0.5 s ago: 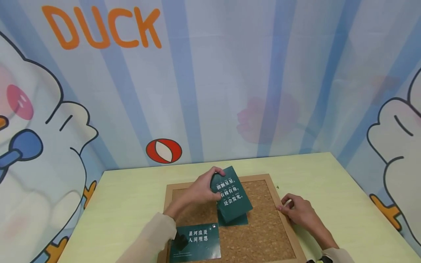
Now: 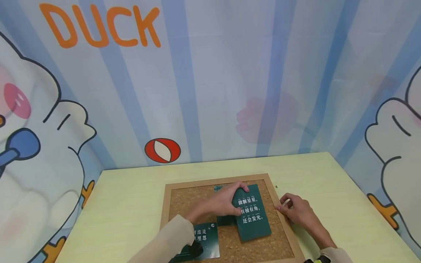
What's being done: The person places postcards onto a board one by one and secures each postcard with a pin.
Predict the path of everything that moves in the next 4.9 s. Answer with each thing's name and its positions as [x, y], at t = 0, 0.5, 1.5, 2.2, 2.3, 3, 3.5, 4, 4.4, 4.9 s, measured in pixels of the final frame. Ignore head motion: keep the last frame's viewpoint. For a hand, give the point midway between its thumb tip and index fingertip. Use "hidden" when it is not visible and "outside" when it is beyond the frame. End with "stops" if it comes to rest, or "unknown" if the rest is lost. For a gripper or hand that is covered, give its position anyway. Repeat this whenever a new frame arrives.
dark green postcard with three lines of white text: [251, 213] [264, 219] [265, 224] stops
small metal thumbtack: [276, 187] [276, 187] [276, 187] [276, 187] [276, 187] [276, 187] [276, 187] [277, 188] [272, 201] [272, 202]
left hand: [243, 196] [254, 203] [258, 210] [263, 229] [267, 240] [269, 250] stops
right hand: [273, 200] [272, 200] [268, 203] [268, 204] [268, 204] [269, 202] [271, 185] [271, 184] [266, 194] [265, 196]

